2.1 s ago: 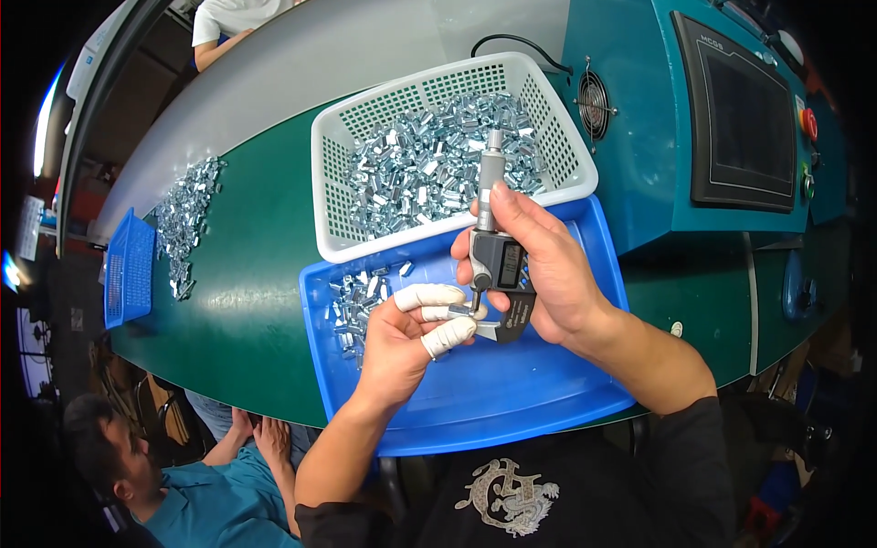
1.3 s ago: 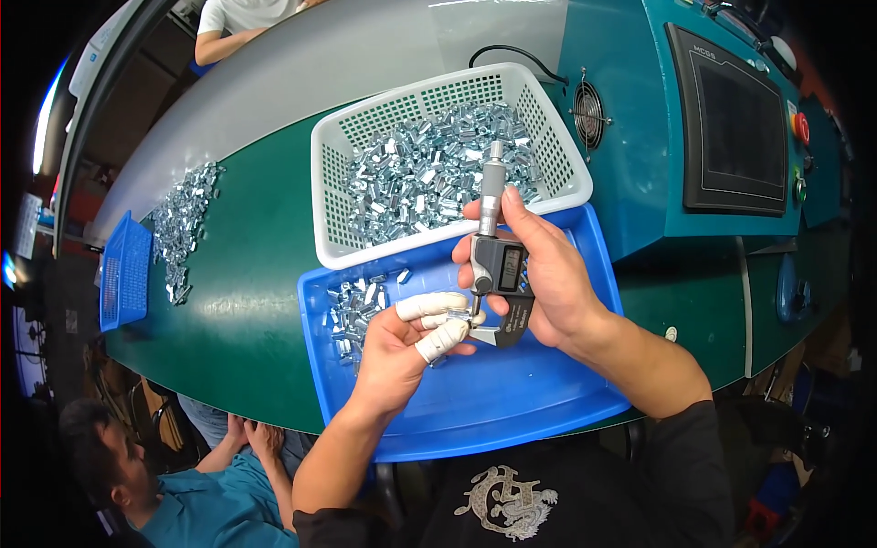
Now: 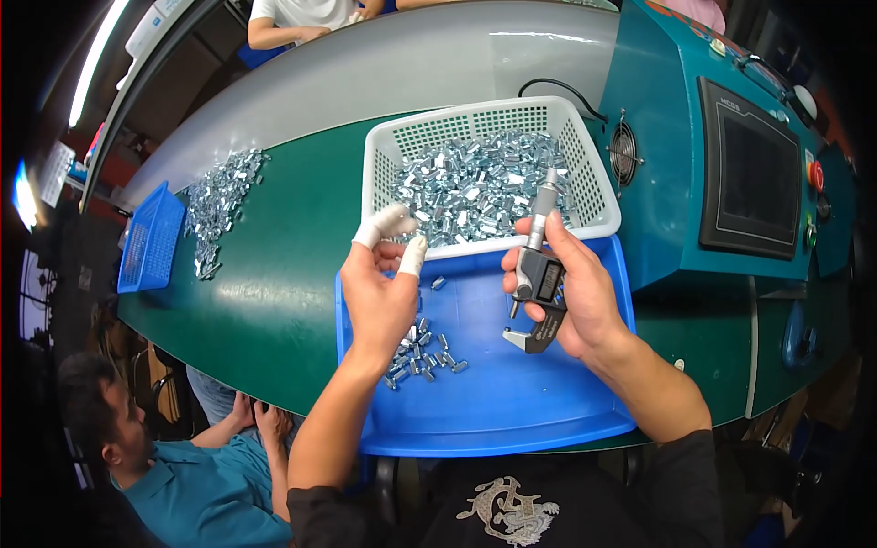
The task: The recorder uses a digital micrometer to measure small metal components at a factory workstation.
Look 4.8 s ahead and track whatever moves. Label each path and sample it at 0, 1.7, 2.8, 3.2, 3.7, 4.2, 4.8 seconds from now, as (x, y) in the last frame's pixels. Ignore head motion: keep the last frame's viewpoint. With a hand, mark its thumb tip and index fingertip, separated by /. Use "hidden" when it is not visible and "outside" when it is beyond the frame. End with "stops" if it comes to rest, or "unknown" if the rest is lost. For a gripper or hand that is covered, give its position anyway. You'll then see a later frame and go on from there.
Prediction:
left hand: (428, 245)/(413, 221) (498, 328)/(501, 307) (490, 335)/(492, 310) (487, 336)/(491, 312) (486, 335)/(491, 311) stops
right hand: (558, 213)/(517, 229) (577, 204)/(526, 213) (566, 206)/(523, 226) (564, 204)/(518, 225) (568, 203)/(514, 223) (562, 205)/(522, 230) (567, 204)/(516, 225)

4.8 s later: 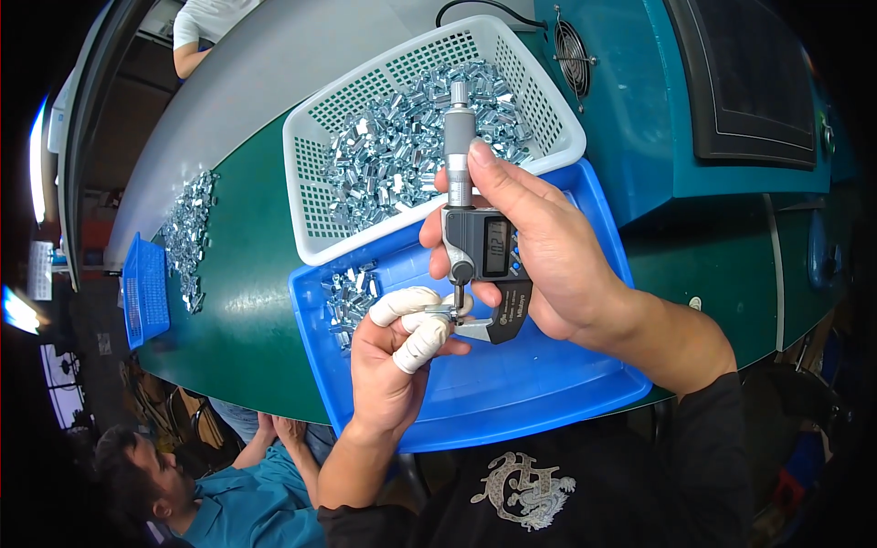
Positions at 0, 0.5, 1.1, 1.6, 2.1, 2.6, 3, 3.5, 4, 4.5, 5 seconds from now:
digital micrometer: (477, 242) (474, 245) (476, 245) (482, 239) (490, 235) (522, 227) (499, 224) (495, 229) (488, 231) stops
small silver metal part: (440, 310) (440, 312) (442, 312) (428, 279) hidden hidden hidden hidden hidden hidden hidden
small silver metal part: hidden hidden hidden hidden hidden hidden (454, 282) (450, 295) (448, 299) stops
left hand: (434, 329)/(432, 293) (434, 328)/(436, 294) (436, 329)/(437, 295) (421, 296)/(415, 265) (422, 321)/(398, 318) (476, 282)/(462, 279) (436, 294)/(448, 261) (433, 308)/(440, 278) (433, 312)/(441, 280) stops
right hand: (490, 141)/(436, 183) (487, 143)/(438, 189) (496, 135)/(441, 183) (484, 144)/(434, 185) (490, 139)/(440, 174) (517, 140)/(470, 160) (515, 126)/(454, 150) (509, 134)/(449, 154) (493, 138)/(459, 172) (493, 139)/(451, 175) (507, 129)/(448, 167)

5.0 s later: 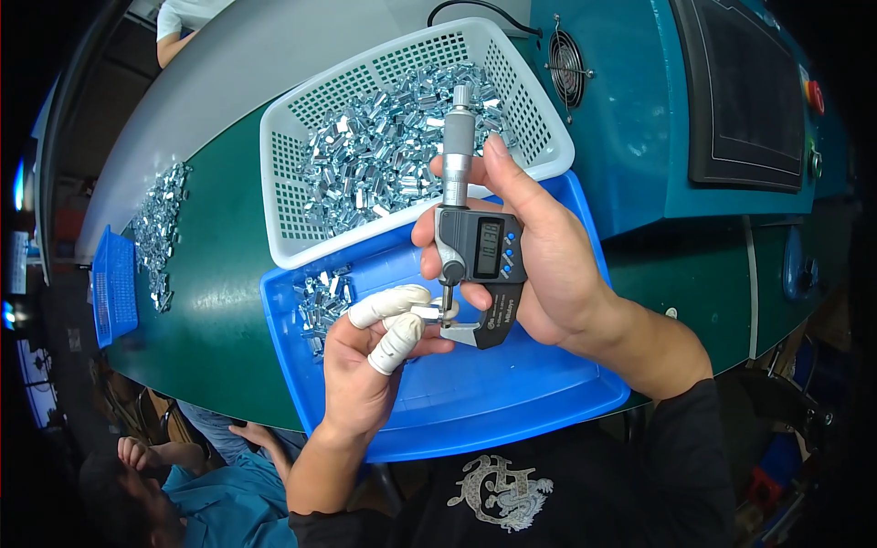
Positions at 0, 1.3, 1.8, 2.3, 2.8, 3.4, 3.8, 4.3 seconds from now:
digital micrometer: (473, 244) (482, 242) (478, 242) (478, 246) (478, 245) (487, 246) (498, 245) (500, 231)
left hand: (410, 326)/(423, 294) (429, 330)/(419, 296) (423, 327)/(421, 290) (425, 332)/(424, 290) (425, 333)/(424, 287) (378, 281)/(360, 245) (411, 342)/(393, 327) (454, 307)/(451, 268)
right hand: (504, 139)/(437, 174) (500, 144)/(440, 175) (504, 142)/(439, 175) (499, 147)/(440, 180) (498, 144)/(450, 185) (505, 148)/(445, 178) (499, 149)/(451, 174) (503, 145)/(456, 163)

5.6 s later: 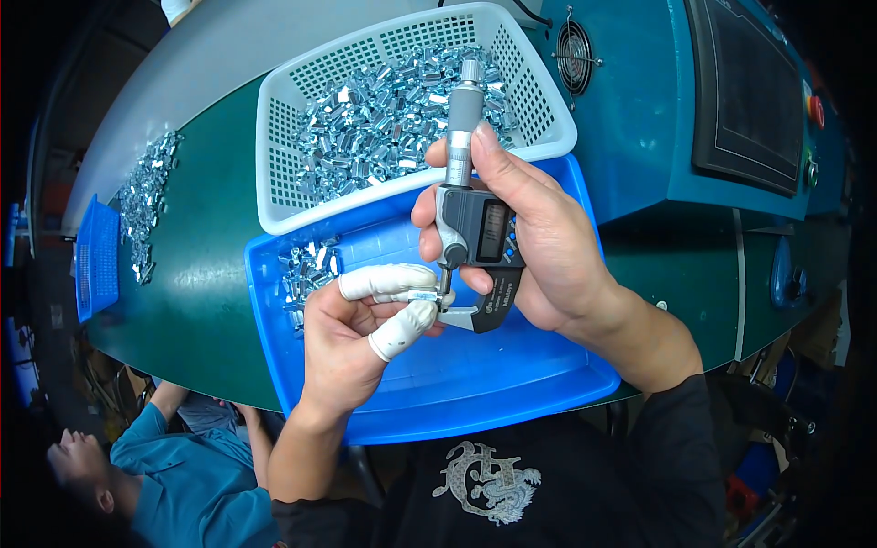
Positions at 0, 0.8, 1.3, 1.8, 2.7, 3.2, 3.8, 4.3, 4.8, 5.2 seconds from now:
digital micrometer: (474, 226) (476, 222) (473, 229) (474, 228) (472, 224) (475, 230) (479, 212) stops
left hand: (427, 314)/(428, 277) (427, 312)/(428, 275) (429, 316)/(430, 280) (428, 314)/(428, 276) (335, 245)/(329, 220) (349, 308)/(345, 289) (415, 291)/(415, 252) (420, 293)/(420, 260) (430, 294)/(431, 257) (419, 290)/(426, 254)
right hand: (495, 125)/(435, 157) (496, 123)/(439, 160) (497, 127)/(436, 163) (498, 125)/(439, 165) (498, 123)/(430, 160) (495, 129)/(432, 162) (508, 121)/(444, 145) (514, 121)/(446, 132) (511, 118)/(462, 143) (513, 116)/(465, 147)

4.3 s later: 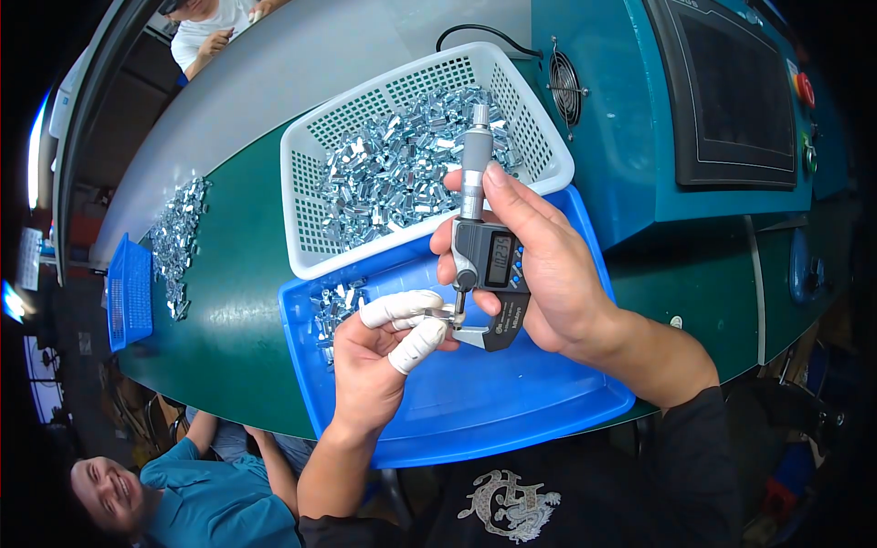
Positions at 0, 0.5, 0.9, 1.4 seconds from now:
left hand: (435, 327)/(435, 297) (444, 328)/(444, 294) (435, 324)/(441, 292) (380, 260)/(374, 235)
right hand: (505, 165)/(448, 179) (501, 163)/(462, 190) (502, 162)/(465, 193) (511, 163)/(453, 193)

